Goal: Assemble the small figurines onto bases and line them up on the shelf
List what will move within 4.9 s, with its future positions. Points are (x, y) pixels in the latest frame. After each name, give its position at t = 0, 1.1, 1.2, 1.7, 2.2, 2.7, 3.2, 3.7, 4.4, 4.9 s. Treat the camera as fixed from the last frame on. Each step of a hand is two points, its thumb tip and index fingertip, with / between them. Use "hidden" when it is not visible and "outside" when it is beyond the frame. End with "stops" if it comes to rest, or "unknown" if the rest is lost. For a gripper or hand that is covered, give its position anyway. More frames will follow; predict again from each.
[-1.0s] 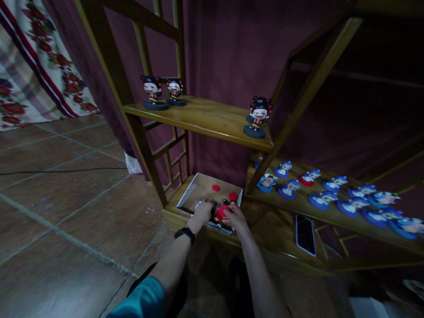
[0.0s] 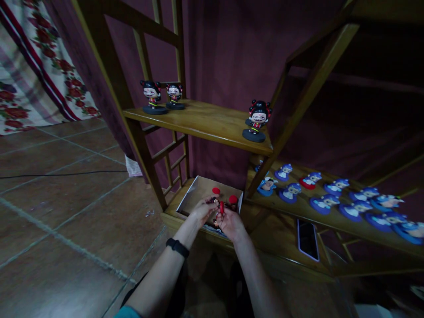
small black-haired figurine in red: (214, 202) (217, 202) (217, 203) (218, 202) (219, 203) (219, 204) (220, 205) (224, 203) stops
left hand: (219, 204)/(220, 196) (222, 206)/(222, 197) (222, 206)/(222, 197) (221, 205)/(222, 196) (222, 206)/(223, 197) (222, 207)/(223, 198) (223, 208)/(227, 199) (225, 215)/(223, 202) (224, 216)/(224, 211) (225, 215)/(225, 204)

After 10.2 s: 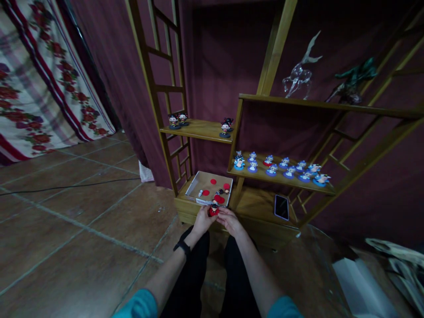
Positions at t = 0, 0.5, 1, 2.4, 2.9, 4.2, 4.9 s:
small black-haired figurine in red: (215, 207) (215, 209) (217, 209) (214, 209) (208, 207) (200, 123) (214, 125)
round red base: (213, 212) (214, 213) (213, 215) (212, 214) (207, 212) (200, 130) (213, 131)
left hand: (216, 216)/(215, 208) (218, 217)/(215, 210) (218, 218)/(219, 212) (216, 216)/(217, 209) (212, 213)/(210, 209) (209, 128)/(204, 127) (219, 132)/(215, 128)
right hand: (219, 215)/(219, 209) (219, 214)/(219, 210) (218, 215)/(217, 209) (221, 212)/(218, 209) (221, 211)/(219, 208) (222, 211)/(219, 207) (224, 208)/(221, 205)

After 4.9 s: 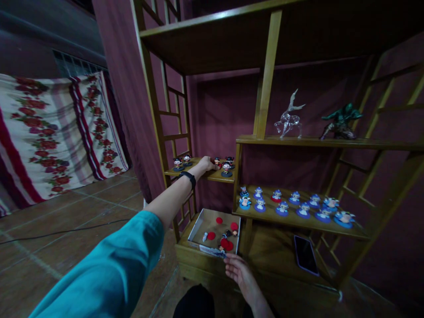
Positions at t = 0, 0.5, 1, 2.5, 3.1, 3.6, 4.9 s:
small white figurine: (205, 236) (205, 236) (205, 236) (205, 231) (212, 223) (213, 217) (218, 219)
round red base: (225, 243) (225, 243) (225, 243) (224, 240) (223, 225) stops
left hand: (222, 171)/(218, 167) (223, 172)/(219, 168) (221, 170)/(218, 165) (208, 237)/(208, 231) (212, 227)/(213, 221) (214, 222)/(212, 216) (219, 221)/(220, 218)
right hand: (234, 262)/(229, 257) (232, 262)/(228, 257) (231, 262)/(227, 257) (224, 246)/(224, 238) (227, 222)/(226, 222) (221, 227)/(222, 220) (225, 224)/(225, 218)

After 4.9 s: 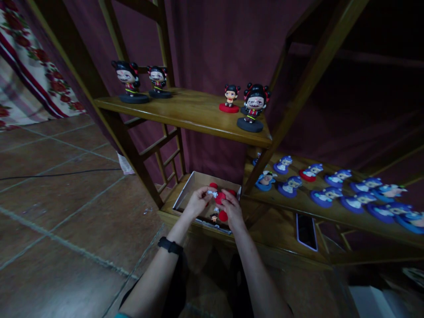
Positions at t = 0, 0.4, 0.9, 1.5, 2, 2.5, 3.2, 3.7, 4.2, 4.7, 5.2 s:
small white figurine: (213, 193) (215, 194) (214, 193) (216, 194) (218, 196) (219, 200) (220, 194) (221, 198) (222, 200) (222, 202) (220, 203)
round red base: (221, 199) (220, 199) (219, 200) (220, 201) (219, 203) (219, 205) (219, 201) (218, 201) (217, 202) (217, 203) (219, 209)
left hand: (214, 195)/(217, 192) (216, 198)/(220, 199) (218, 196)/(220, 193) (219, 197)/(222, 192) (220, 199)/(224, 195) (219, 203)/(228, 197) (220, 200)/(220, 198) (219, 201)/(217, 198) (219, 203)/(217, 199) (219, 203)/(216, 199) (218, 212)/(216, 205)
right hand: (222, 199)/(223, 190) (222, 198)/(222, 191) (223, 198)/(222, 192) (223, 198)/(222, 193) (224, 200)/(223, 195) (223, 202)/(223, 197) (223, 199)/(224, 196) (220, 202)/(220, 196) (221, 201)/(220, 197) (221, 203)/(221, 198) (222, 214)/(221, 206)

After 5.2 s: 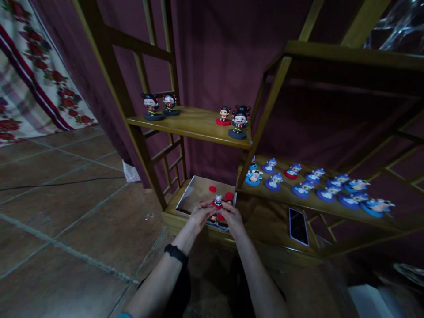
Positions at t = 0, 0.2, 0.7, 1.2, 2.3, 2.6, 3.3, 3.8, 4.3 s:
small white figurine: (218, 201) (218, 203) (218, 212) (218, 220) (231, 242) (229, 239) (218, 230) (219, 232) (216, 233)
round red base: (217, 206) (217, 209) (218, 218) (215, 228) hidden hidden (214, 236) (215, 239) (212, 240)
left hand: (216, 208)/(215, 202) (218, 212)/(215, 205) (222, 222)/(219, 213) (221, 233)/(218, 220) (226, 248)/(231, 239) (224, 250)/(229, 243) (224, 245)/(222, 230) (223, 245)/(220, 233) (219, 245)/(216, 236)
right hand: (220, 209)/(219, 203) (219, 212)/(219, 205) (224, 222)/(224, 213) (225, 234)/(224, 225) (227, 246)/(229, 234) (227, 245)/(228, 234) (225, 242)/(225, 232) stops

